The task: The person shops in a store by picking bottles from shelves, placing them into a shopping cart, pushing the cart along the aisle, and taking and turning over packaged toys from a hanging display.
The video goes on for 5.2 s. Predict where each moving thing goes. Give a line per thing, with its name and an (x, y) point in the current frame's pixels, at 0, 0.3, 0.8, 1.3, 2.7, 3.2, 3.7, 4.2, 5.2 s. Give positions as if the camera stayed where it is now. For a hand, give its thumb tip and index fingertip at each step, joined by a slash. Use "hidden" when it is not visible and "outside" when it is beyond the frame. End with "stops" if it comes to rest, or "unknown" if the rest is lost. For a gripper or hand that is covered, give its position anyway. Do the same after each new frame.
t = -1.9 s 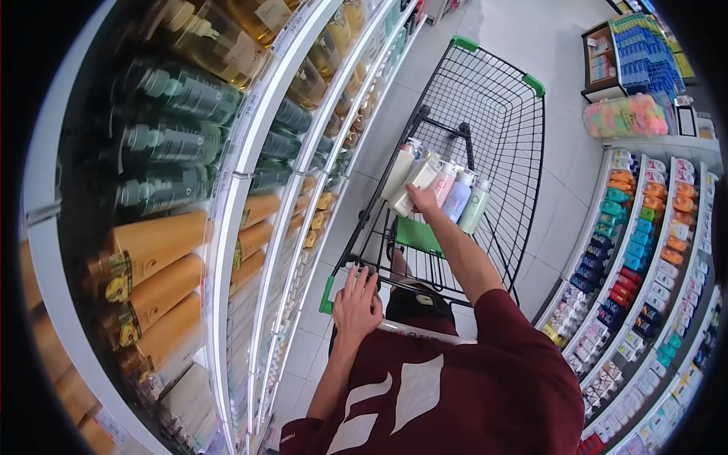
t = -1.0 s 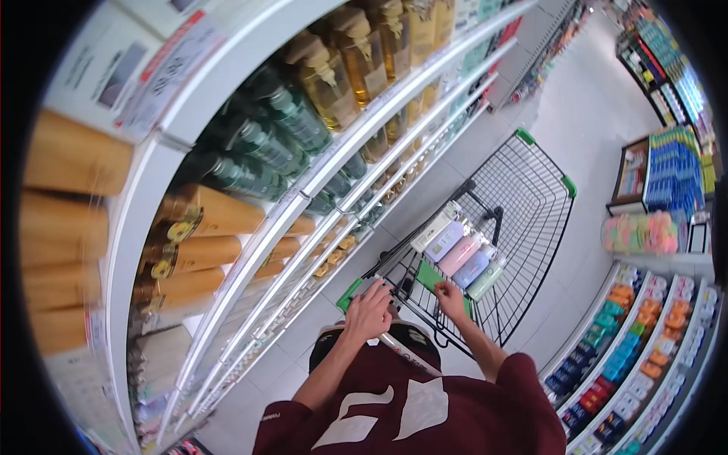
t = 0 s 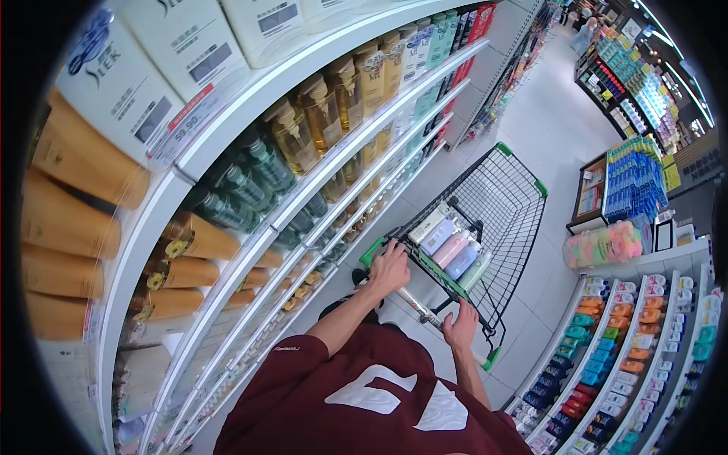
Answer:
shopping cart with green corners: (466, 245) (477, 223) (487, 196) (493, 183) (521, 158) (518, 158) (513, 160) (513, 159) (517, 155)
clear golden pump bottle: (347, 93) (347, 93) (347, 93) (347, 93) (347, 93) (348, 97) (345, 105) (354, 104) (465, 152)
left hand: (405, 269)/(401, 261) (421, 248)/(416, 240) (444, 227)/(438, 220) (457, 209)/(450, 205) (408, 120)/(408, 110) (364, 70)/(335, 65) (357, 69)/(336, 73) (378, 82)/(339, 72) (453, 124)/(442, 112)
right hand: (450, 315)/(461, 298) (465, 296)/(475, 279) (487, 272)/(493, 253) (501, 254)/(504, 237) (481, 184)/(477, 173) (481, 186)/(476, 173) (479, 181)/(475, 173) (480, 184)/(475, 172) (498, 124)/(456, 140)

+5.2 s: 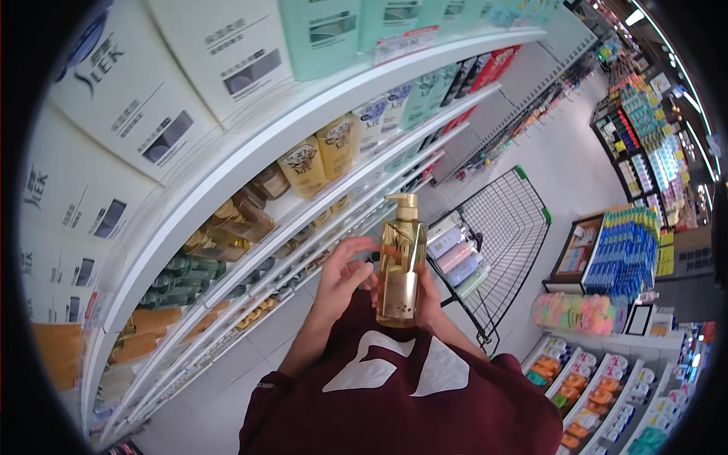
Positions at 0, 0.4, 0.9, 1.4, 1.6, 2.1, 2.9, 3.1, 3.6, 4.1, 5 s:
shopping cart with green corners: (483, 248) (483, 248) (483, 248) (483, 248) (483, 248) (483, 248) (483, 248) (483, 248) (483, 248) (483, 248) (495, 230)
clear golden pump bottle: (400, 267) (406, 267) (406, 265) (401, 260) (392, 259) (369, 274) (374, 271) (382, 264) (426, 255) (472, 248) (456, 233)
left hand: (369, 268)/(366, 241) (374, 272)/(380, 264) (372, 268)/(378, 263) (376, 274)/(375, 247) (378, 281)/(377, 245) (359, 286)/(391, 271) (346, 265)/(393, 266) (363, 268)/(387, 253) (396, 279)/(393, 248) (440, 271)/(440, 251) (432, 263)/(435, 253)
right hand: (432, 269)/(379, 270) (439, 266)/(387, 267) (437, 265)/(385, 267) (424, 271)/(393, 250) (400, 286)/(403, 245) (404, 273)/(396, 259) (399, 278)/(390, 257) (402, 276)/(398, 248) (412, 269)/(418, 245) (456, 264)/(453, 252) (449, 242)/(455, 245)

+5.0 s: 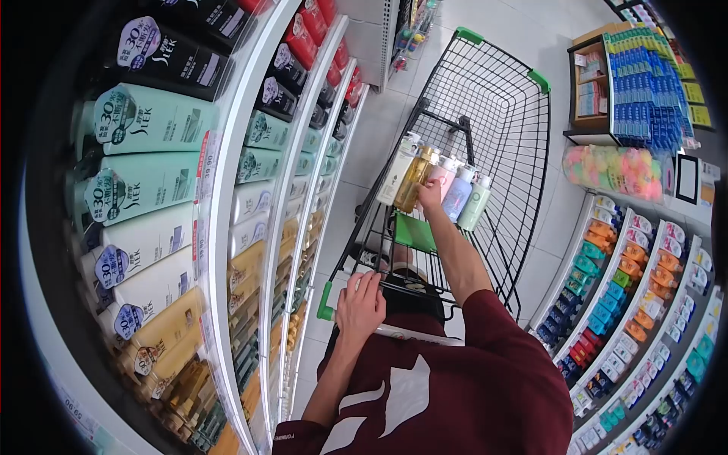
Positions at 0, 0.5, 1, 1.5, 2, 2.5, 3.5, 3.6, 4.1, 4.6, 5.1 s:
shopping cart with green corners: (461, 176) (447, 200) (419, 296) (394, 380) stops
clear golden pump bottle: (414, 182) (407, 196) stops
white SLEK pump bottle: (150, 296) (150, 296) (150, 296) (150, 296) (150, 302) (149, 300) (284, 435) (289, 431) (294, 421) stops
left hand: (378, 294)/(377, 276) (376, 296)/(374, 280) (366, 319)/(367, 303) (332, 373)/(328, 355) (307, 398)/(297, 385) (306, 400)/(295, 387) (308, 454)/(285, 427) outside/(294, 425) (298, 453)/(304, 423) (303, 452)/(309, 422) (279, 448)/(306, 424)
right hand: (416, 183)/(428, 179) (418, 227)/(420, 218) (426, 278)/(424, 271) (258, 321)/(247, 292) (125, 342)/(110, 308) (131, 341)/(120, 312) outside/(241, 449) outside/(243, 440) (268, 446)/(253, 422) (274, 442)/(258, 421) (279, 441)/(257, 413)

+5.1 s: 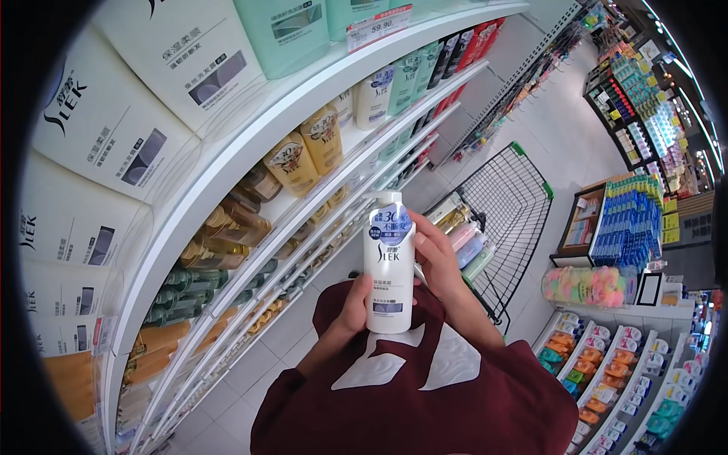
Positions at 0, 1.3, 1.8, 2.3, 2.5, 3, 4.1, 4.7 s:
white SLEK pump bottle: (389, 268) (418, 243) (420, 238) (422, 239) (423, 239) (421, 240) (396, 232) (496, 168)
left hand: (370, 277)/(404, 266) (351, 280)/(364, 282) (356, 271)/(373, 275) (370, 271)/(385, 272) (372, 272)/(385, 273) (373, 271)/(382, 269) (388, 280)/(384, 247) (414, 283)/(418, 271)
right hand: (412, 237)/(400, 212) (436, 240)/(392, 235) (437, 237)/(394, 232) (439, 235)/(392, 239) (440, 236)/(392, 240) (436, 238)/(395, 237) (418, 262)/(397, 230) (422, 281)/(413, 262)

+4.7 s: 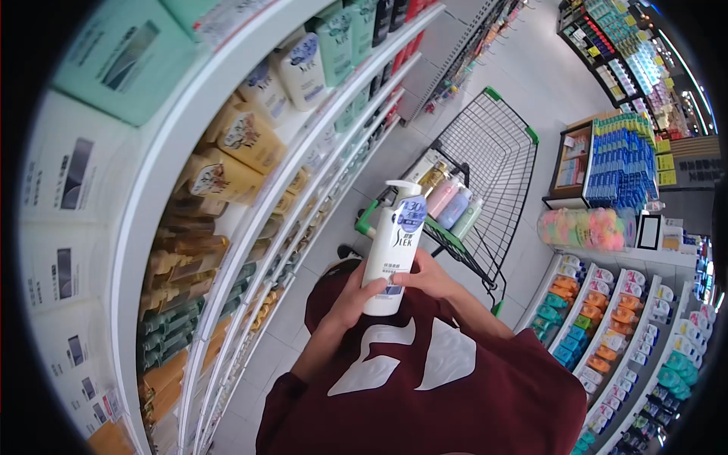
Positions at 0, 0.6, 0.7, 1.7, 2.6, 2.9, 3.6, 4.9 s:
shopping cart with green corners: (469, 191) (484, 181) (485, 179) (489, 171) (505, 162) (507, 157) (511, 137) (523, 110)
white SLEK pump bottle: (394, 253) (461, 221) (457, 222) (499, 132) stops
left hand: (384, 282)/(389, 262) (421, 230)/(416, 211) (421, 232)/(415, 214) (425, 223)/(425, 208) (450, 200)/(448, 183) (460, 187)/(458, 172) (468, 162)/(474, 147) (492, 137)/(480, 128)
right hand: (392, 278)/(382, 254) (467, 211)/(465, 212) (459, 212)/(457, 215) (449, 218)/(448, 221) (480, 236)/(486, 218) (487, 224)/(493, 208) (504, 200)/(507, 186) (535, 124)/(532, 125)

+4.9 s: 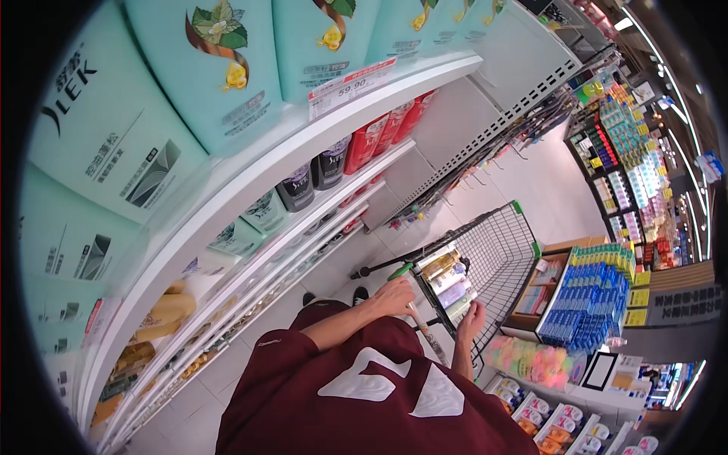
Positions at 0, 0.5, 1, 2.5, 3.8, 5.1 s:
shopping cart with green corners: (472, 276) (490, 261) (490, 258) (517, 265) stops
red SLEK pump bottle: (363, 146) (363, 146) (363, 139) (442, 293) stops
left hand: (414, 316)/(406, 302) (424, 308)/(416, 294) (427, 307)/(419, 293) (435, 286)/(466, 308) (462, 299)/(477, 315) (450, 286)/(477, 306)
right hand: (473, 304)/(471, 302) (401, 144)/(412, 126) (364, 125)/(384, 113) (488, 270)/(464, 253) (497, 270)/(474, 256) (487, 261)/(468, 259)

